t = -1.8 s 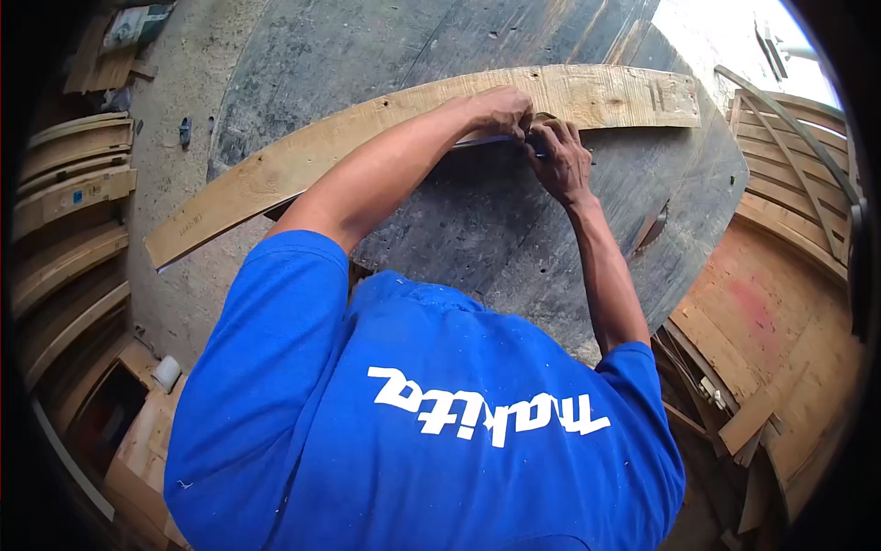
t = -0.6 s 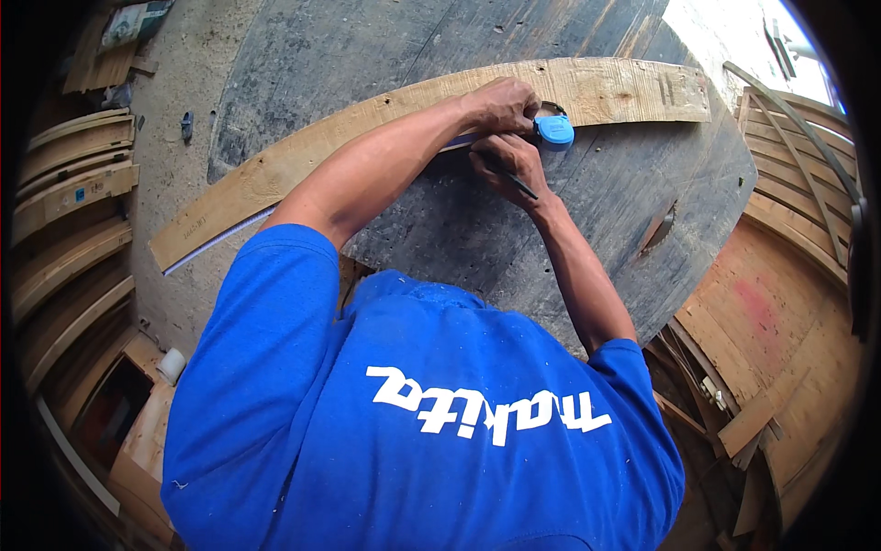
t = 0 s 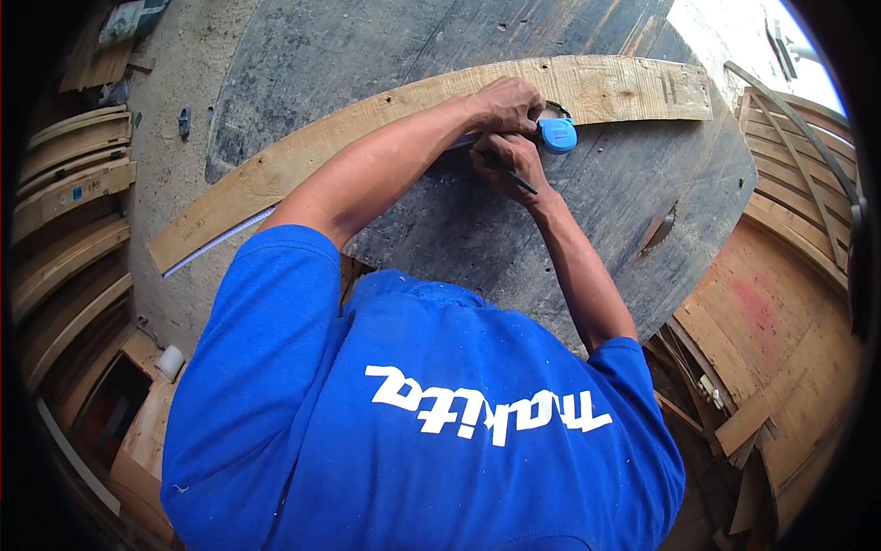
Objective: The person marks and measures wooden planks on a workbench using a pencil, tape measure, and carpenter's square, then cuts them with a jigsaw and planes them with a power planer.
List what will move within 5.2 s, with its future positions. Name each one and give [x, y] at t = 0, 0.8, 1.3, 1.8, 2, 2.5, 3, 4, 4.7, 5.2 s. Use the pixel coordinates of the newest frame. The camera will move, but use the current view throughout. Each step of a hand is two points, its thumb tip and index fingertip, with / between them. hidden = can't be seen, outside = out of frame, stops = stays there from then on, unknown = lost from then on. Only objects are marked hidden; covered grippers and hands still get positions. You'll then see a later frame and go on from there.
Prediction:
blue tape measure: [556, 134] [555, 133] [556, 133] [555, 126] [551, 137] [510, 300] [468, 366] [512, 453] [519, 466] [519, 466]
dark pencil: [515, 178] [510, 174] [505, 174] [505, 216] [505, 235] [504, 275] [478, 374] hidden hidden hidden
left hand: [530, 125]/[524, 117] [529, 125]/[522, 116] [529, 127]/[524, 118] [530, 124]/[524, 114] [531, 136]/[526, 125] [404, 313]/[395, 293] [455, 371]/[462, 362] [417, 384]/[417, 373] [429, 397]/[426, 386] [389, 382]/[384, 369]
right hand: [477, 156]/[485, 154] [476, 159]/[480, 154] [474, 157]/[478, 154] [532, 149]/[540, 136] [542, 152]/[544, 123] [502, 307]/[504, 289] [464, 372]/[472, 355] [517, 451]/[514, 457] [477, 465]/[483, 472] [485, 475]/[488, 478]

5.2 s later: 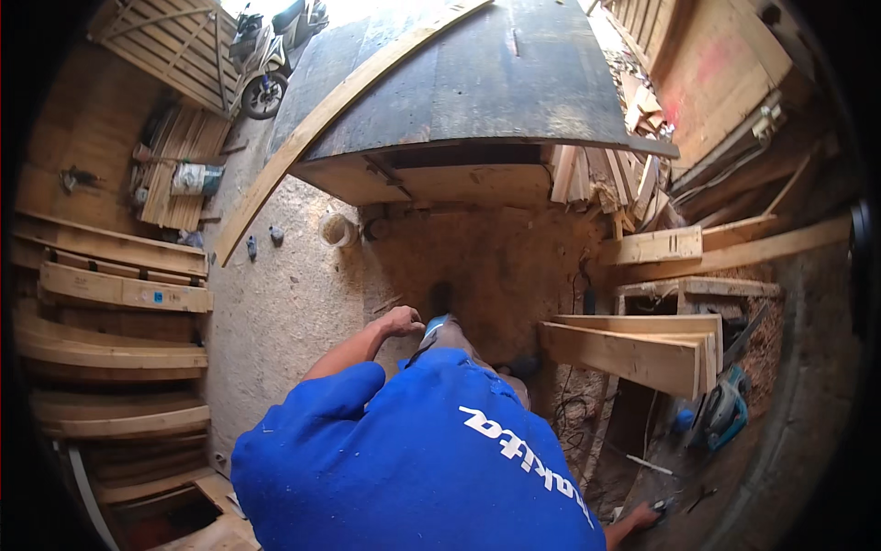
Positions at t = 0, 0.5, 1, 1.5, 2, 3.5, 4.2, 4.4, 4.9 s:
long curved wooden plank: [328, 110] [323, 109] [359, 89] [348, 98] [381, 127] [393, 161] [401, 171] [411, 185] [445, 174]
teal jigsaw: [663, 507] [561, 474] [455, 345] [451, 339] [430, 340] [346, 184] [341, 212] [346, 275] [612, 506]
left hand: [423, 329]/[418, 323] [323, 153]/[303, 146] [348, 122]/[338, 95] [316, 136]/[324, 100] [330, 130]/[360, 108] [389, 158]/[415, 138] [375, 163]/[412, 135] [372, 166]/[409, 148] [392, 147]/[424, 111]
right hand: [652, 504]/[659, 508] [556, 463]/[559, 467] [461, 364]/[470, 363] [459, 352]/[461, 355] [421, 351]/[440, 361] [316, 187]/[331, 198] [309, 223]/[329, 234] [322, 282]/[338, 299] [580, 496]/[590, 516]

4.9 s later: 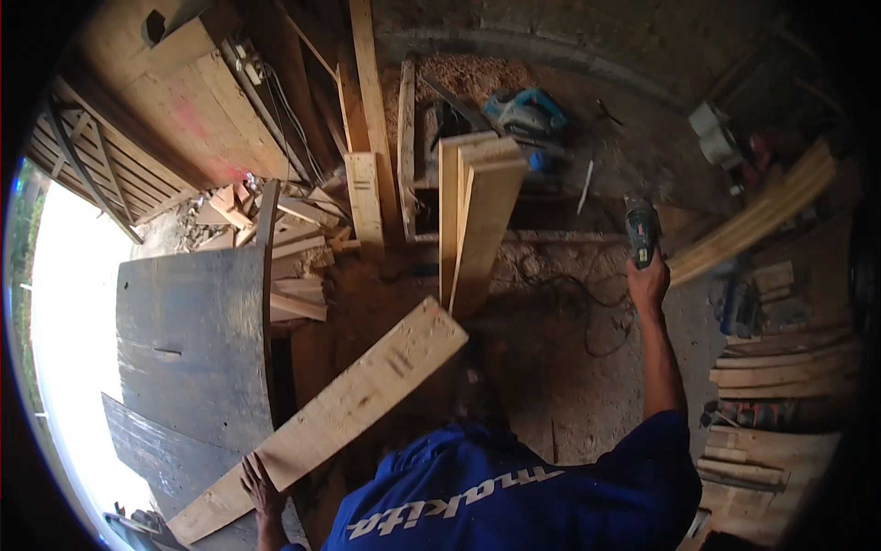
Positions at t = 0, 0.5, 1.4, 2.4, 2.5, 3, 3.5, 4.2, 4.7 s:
long curved wooden plank: [314, 433] [300, 448] [300, 448] [300, 448] [300, 448] [300, 448] [276, 449] [273, 456] [273, 457]
teal jigsaw: [641, 229] [611, 147] [618, 157] stops
carpenter's square with red handle: [454, 105] [454, 105] [469, 106] [268, 425] [268, 462] [289, 458] [270, 454] stops
left hand: [294, 487]/[251, 455] [486, 272]/[435, 262] [122, 409]/[117, 395] [345, 485]/[346, 450] [342, 511]/[346, 487] [318, 524]/[319, 509] [302, 494]/[275, 452] stops
right hand: [632, 261]/[649, 243] [607, 166]/[611, 148] [494, 145]/[478, 135] [368, 462]/[335, 449] [365, 493]/[334, 481] [340, 500]/[345, 487] [305, 479]/[311, 474] stops

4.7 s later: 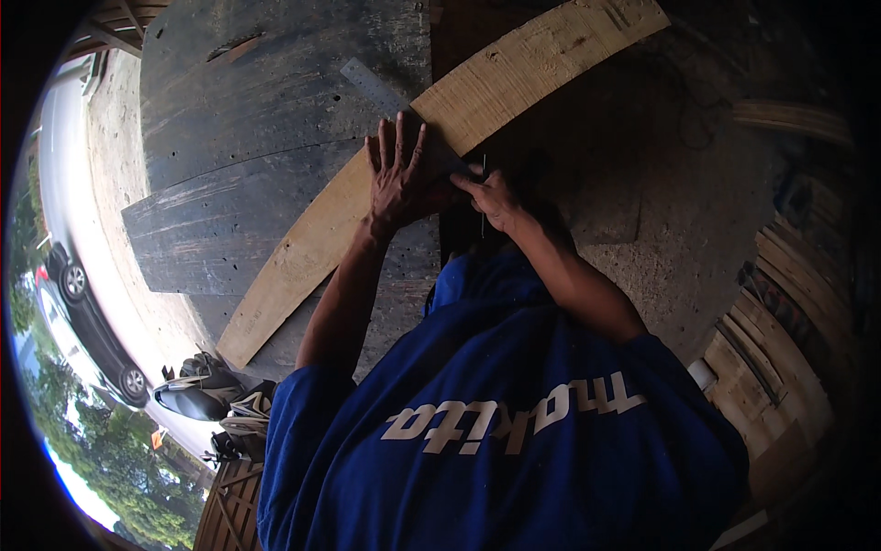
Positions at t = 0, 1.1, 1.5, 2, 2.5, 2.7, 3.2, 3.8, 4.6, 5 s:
long curved wooden plank: [390, 161] [387, 168] [386, 170] [393, 147] [426, 134] [435, 123] [450, 118] [450, 118] [415, 148] [411, 142]
dark pencil: [483, 196] [446, 128] [488, 186] [485, 171] [731, 135] [802, 85] hidden hidden hidden hidden
teal jigsaw: hidden hidden hidden hidden hidden hidden hidden hidden [770, 36] [771, 141]
carpenter's square with red handle: [413, 127] [405, 115] [403, 120] [417, 117] [726, 31] hidden hidden hidden hidden hidden
left hand: [455, 193]/[428, 124] [448, 190]/[429, 123] [450, 192]/[426, 128] [454, 191]/[422, 119] [432, 172]/[399, 119] [431, 169]/[398, 113] [516, 205]/[475, 201] [511, 84]/[477, 87] [432, 173]/[415, 173] [432, 172]/[384, 118]
right hand: [452, 179]/[456, 171] [430, 123]/[426, 110] [474, 174]/[469, 161] [462, 167]/[462, 169] [719, 100]/[712, 91] [794, 57]/[788, 51] unknown

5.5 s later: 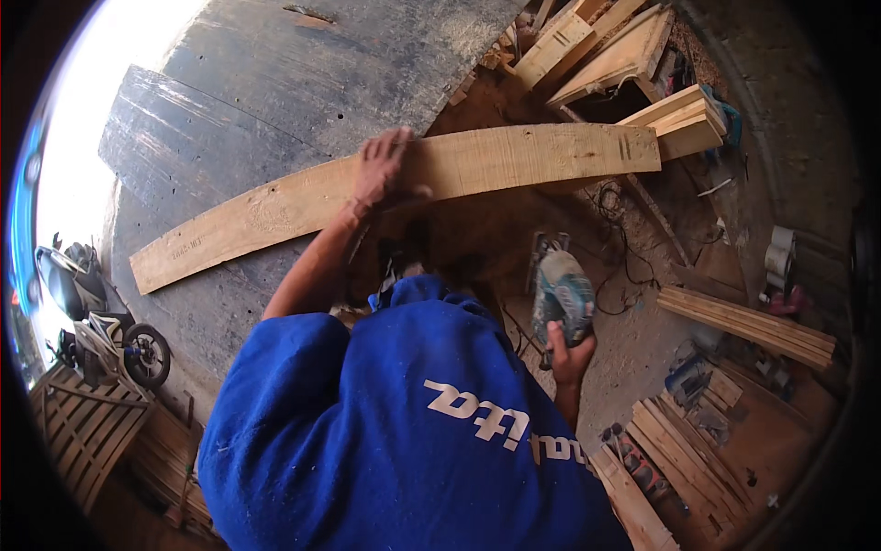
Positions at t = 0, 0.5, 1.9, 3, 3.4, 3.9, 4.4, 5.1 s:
long curved wooden plank: [379, 179] [392, 183] hidden [406, 199] stops
teal jigsaw: [562, 292] [486, 249] [481, 247] [484, 244] [484, 242] [483, 239] stops
left hand: [426, 191]/[407, 127] [399, 154]/[402, 139] unknown
right hand: [554, 324]/[565, 310] [482, 285]/[493, 277] [478, 273]/[488, 259] [482, 268]/[490, 252] [481, 266]/[489, 251] [480, 261]/[488, 247] [478, 256]/[487, 240] [478, 252]/[487, 235]

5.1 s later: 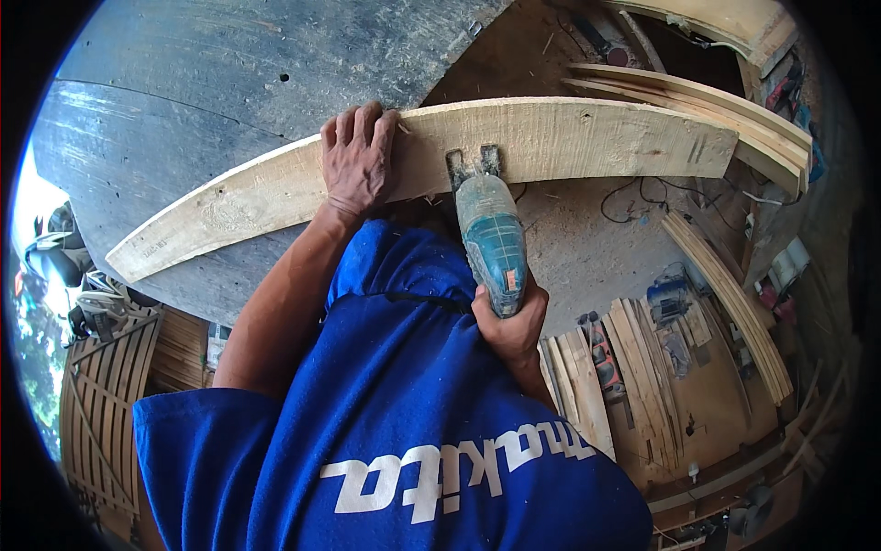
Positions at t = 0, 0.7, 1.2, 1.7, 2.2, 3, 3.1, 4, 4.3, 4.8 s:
teal jigsaw: [491, 236] [491, 230] [493, 227] [493, 223] [493, 217] [493, 208] [493, 206] [494, 194] [494, 193] [494, 187]
right hand: [481, 291]/[496, 264] [480, 288]/[494, 262] [480, 285]/[496, 260] [482, 282]/[498, 259] [482, 275]/[500, 253] [482, 268]/[500, 248] [481, 267]/[500, 244] [483, 258]/[504, 232] [483, 256]/[501, 231] [486, 250]/[505, 225]

